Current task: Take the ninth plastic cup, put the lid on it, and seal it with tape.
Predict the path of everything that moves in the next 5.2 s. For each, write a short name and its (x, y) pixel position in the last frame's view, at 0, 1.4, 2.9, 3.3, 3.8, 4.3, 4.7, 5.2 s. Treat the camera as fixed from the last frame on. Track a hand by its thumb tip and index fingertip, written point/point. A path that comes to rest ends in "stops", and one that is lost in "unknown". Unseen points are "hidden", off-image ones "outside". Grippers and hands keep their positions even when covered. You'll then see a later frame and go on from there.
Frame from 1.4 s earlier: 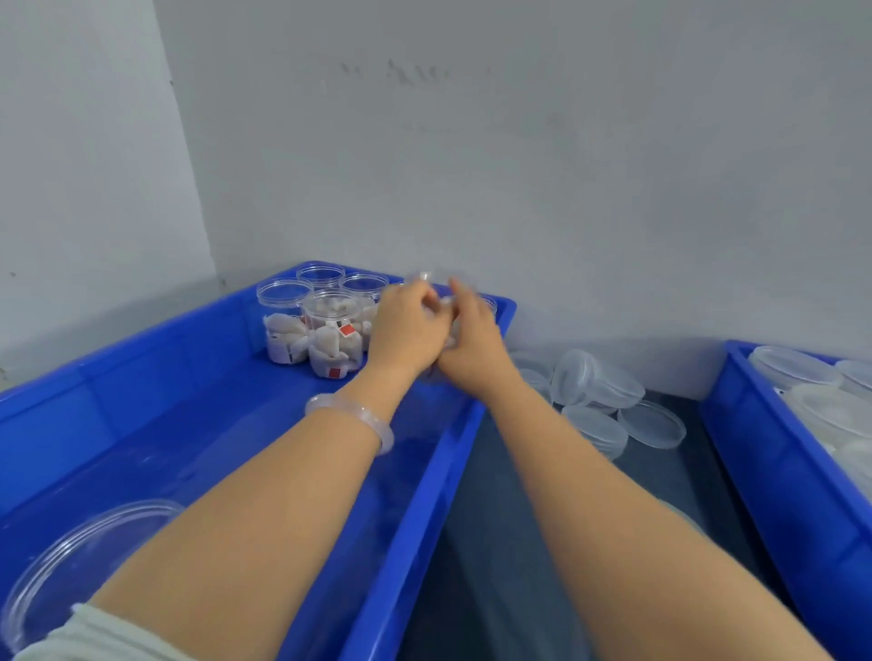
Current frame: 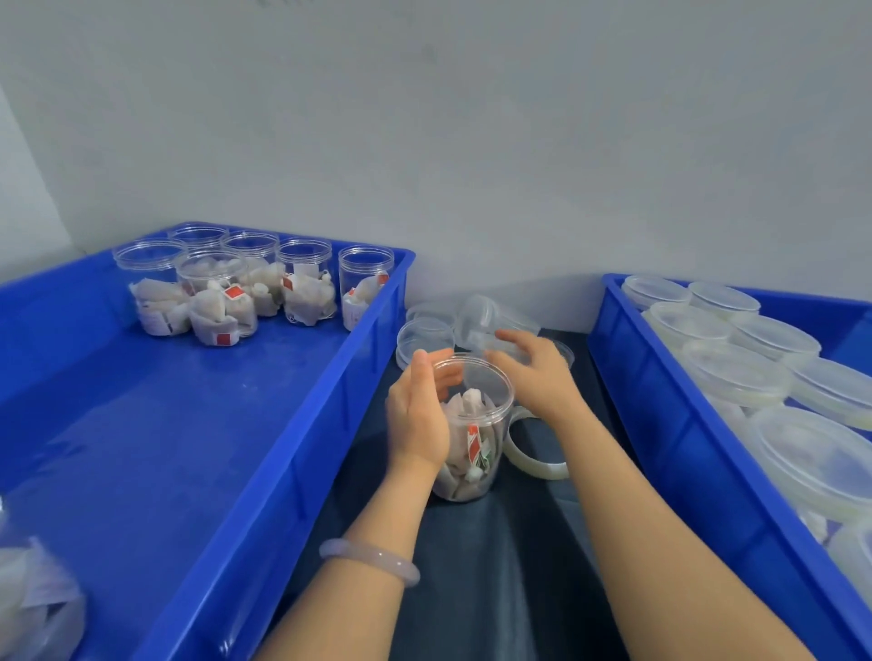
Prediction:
clear plastic cup filled with tea bags: (467, 433) (470, 457) (487, 474) (484, 457) (490, 466) (480, 467) (451, 443) (454, 431)
translucent round plastic lid: (545, 354) (465, 388) (482, 408) (482, 392) (485, 401) (475, 400) (452, 388) (454, 393)
roll of clear tape: (540, 442) (540, 442) (540, 442) (540, 442) (540, 442) (540, 442) (541, 457) (531, 501)
left hand: (415, 351)/(458, 354) (403, 367)/(468, 396) (428, 375)/(487, 383) (536, 449)/(492, 387) (526, 477)/(475, 402) (517, 448)/(498, 409) (488, 459)/(374, 372) (521, 489)/(529, 448)
right hand: (482, 353)/(490, 325) (423, 419)/(446, 385) (448, 455)/(458, 355) (442, 414)/(459, 355) (436, 425)/(447, 355) (424, 415)/(457, 357) (516, 465)/(514, 450) (541, 498)/(514, 470)

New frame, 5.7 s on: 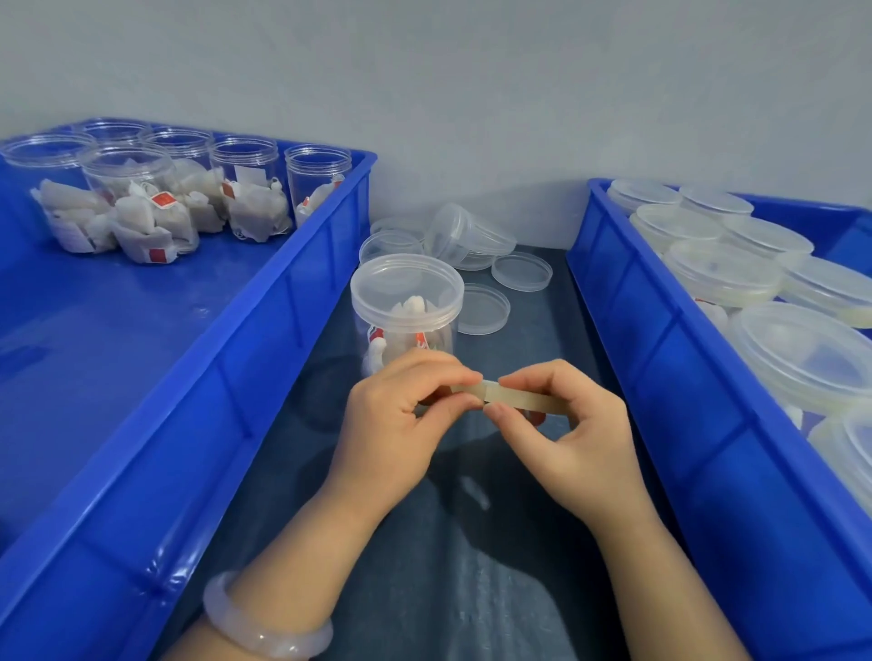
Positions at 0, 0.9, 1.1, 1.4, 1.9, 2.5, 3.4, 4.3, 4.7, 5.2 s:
roll of clear tape: (511, 398) (522, 364) (527, 355) (529, 354) (522, 361) (523, 389) (515, 360) (516, 368) (520, 371) (516, 398)
left hand: (474, 392)/(478, 374) (483, 390)/(484, 350) (485, 393)/(478, 374) (481, 387)/(485, 383) (480, 383)/(490, 357) (476, 374)/(474, 359) (460, 393)/(462, 371) (465, 395)/(472, 361) (461, 391)/(471, 367) (459, 408)/(468, 392)
right hand: (487, 407)/(498, 395) (521, 407)/(523, 407) (521, 405)/(527, 411) (518, 407)/(531, 420) (510, 407)/(525, 408) (500, 386)/(494, 366) (482, 398)/(486, 415) (472, 412)/(478, 424) (474, 410)/(480, 421) (456, 444)/(463, 432)

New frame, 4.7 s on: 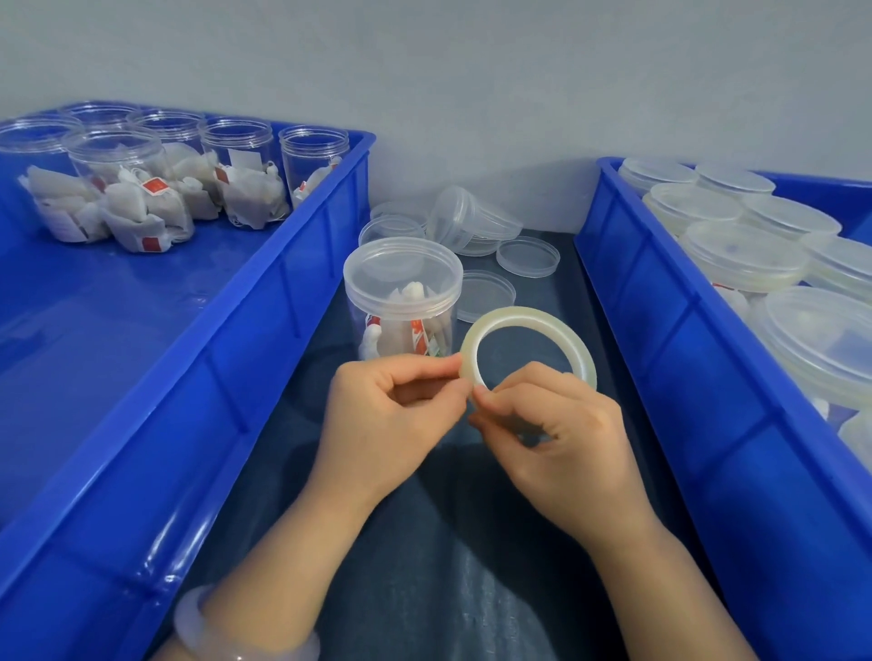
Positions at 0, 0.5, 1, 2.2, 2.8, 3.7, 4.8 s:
roll of clear tape: (527, 364) (522, 392) (514, 406) (517, 409) (512, 412) (509, 410) (498, 405)
left hand: (464, 383)/(474, 358) (462, 400)/(472, 384) (463, 405)/(468, 378) (454, 408)/(470, 380) (462, 410)/(467, 386) (448, 408)/(440, 437) (448, 388)/(449, 427)
right hand: (478, 403)/(484, 415) (459, 438)/(467, 425) (452, 447)/(441, 406) (458, 447)/(443, 422) (458, 449)/(441, 419) (458, 450)/(463, 447) (470, 444)/(452, 406)

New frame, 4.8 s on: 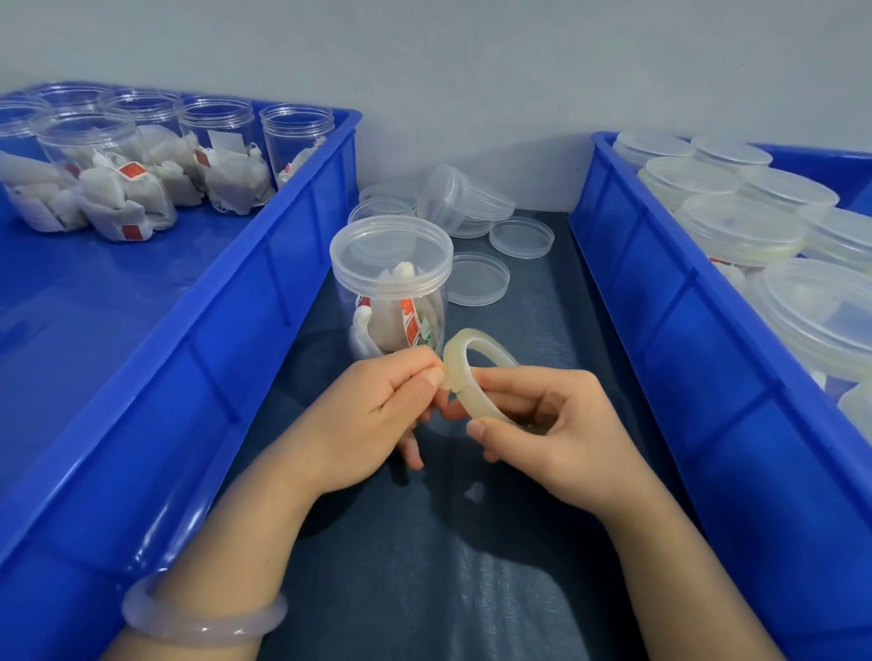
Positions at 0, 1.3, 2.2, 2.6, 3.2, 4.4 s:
roll of clear tape: (493, 386) (509, 371) (527, 380) (519, 394) (495, 460) (506, 479)
left hand: (441, 371)/(444, 410) (479, 394)/(488, 421) (425, 367)/(427, 383) (436, 385)/(469, 370) (447, 386)/(482, 377) (462, 389)/(479, 395)
right hand: (466, 427)/(446, 388) (467, 399)/(474, 402) (499, 399)/(501, 403) (450, 422)/(493, 434) (475, 387)/(458, 393) (468, 381)/(460, 415)

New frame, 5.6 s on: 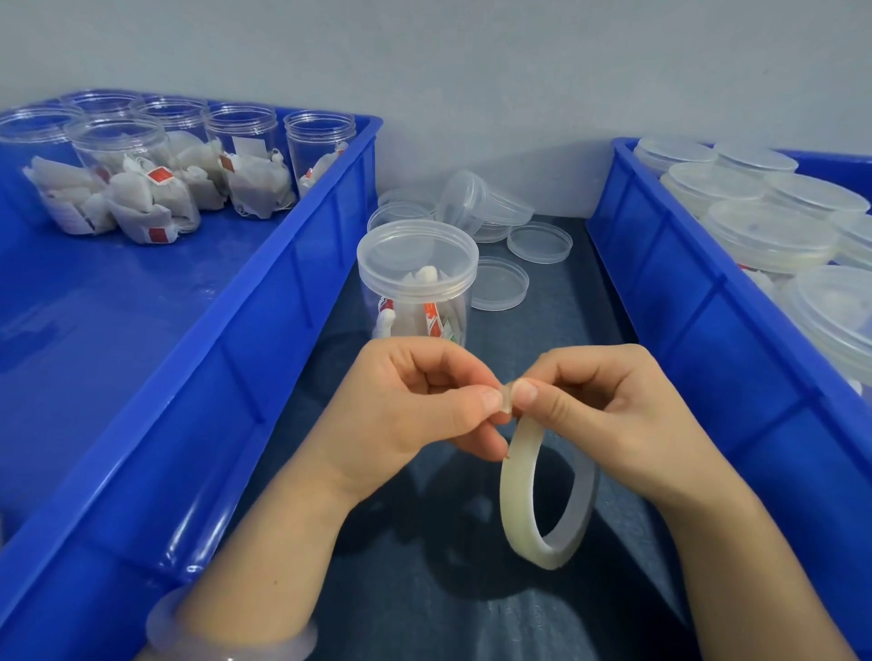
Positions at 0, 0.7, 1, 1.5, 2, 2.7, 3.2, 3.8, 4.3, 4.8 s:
roll of clear tape: (549, 484) (542, 479) (550, 480) (556, 477) (556, 481) (558, 486) (551, 488) (548, 485) (512, 461) (504, 413)
left hand: (498, 405)/(514, 405) (495, 401)/(502, 397) (479, 396)/(494, 410) (483, 409)/(488, 414) (484, 418)/(491, 422) (484, 424)/(488, 430) (504, 419)/(483, 409) (477, 398)/(497, 384) (522, 364)/(514, 359) (497, 356)/(481, 325)
right hand: (504, 392)/(497, 414) (500, 386)/(487, 377) (487, 389)/(492, 394) (497, 411)/(478, 405) (496, 418)/(478, 413) (499, 427)/(482, 419) (512, 408)/(502, 401) (505, 400)/(494, 395) (518, 359)/(511, 376) (554, 342)/(504, 354)

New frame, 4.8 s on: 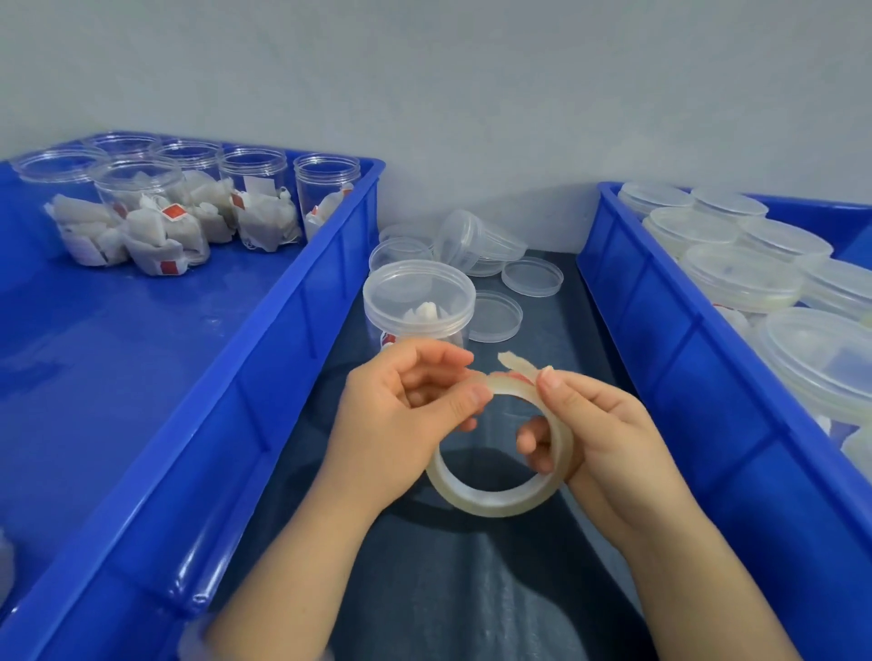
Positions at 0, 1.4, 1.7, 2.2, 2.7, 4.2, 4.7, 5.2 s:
clear plastic cup filled with tea bags: (418, 327) (412, 349) (402, 400) (403, 407) (402, 415) (416, 416) stops
translucent round plastic lid: (418, 294) (409, 293) (407, 312) (402, 319) (396, 323) (422, 326) (409, 316) (407, 320)
roll of clear tape: (499, 444) (527, 364) (520, 371) (506, 406) (528, 397) (544, 401) (556, 309) (543, 315)
left hand: (491, 390)/(477, 361) (464, 362)/(434, 278) (426, 343)/(398, 285) (438, 350)/(391, 305) (409, 356)/(376, 316) (478, 345)/(401, 292) (412, 321)/(405, 307) (411, 339)/(399, 293)
right hand: (544, 378)/(499, 388) (490, 350)/(503, 361) (471, 339)/(474, 338) (436, 345)/(454, 353) (489, 310)/(509, 361) (486, 334)/(467, 339) (505, 319)/(496, 324) (482, 323)/(496, 340)

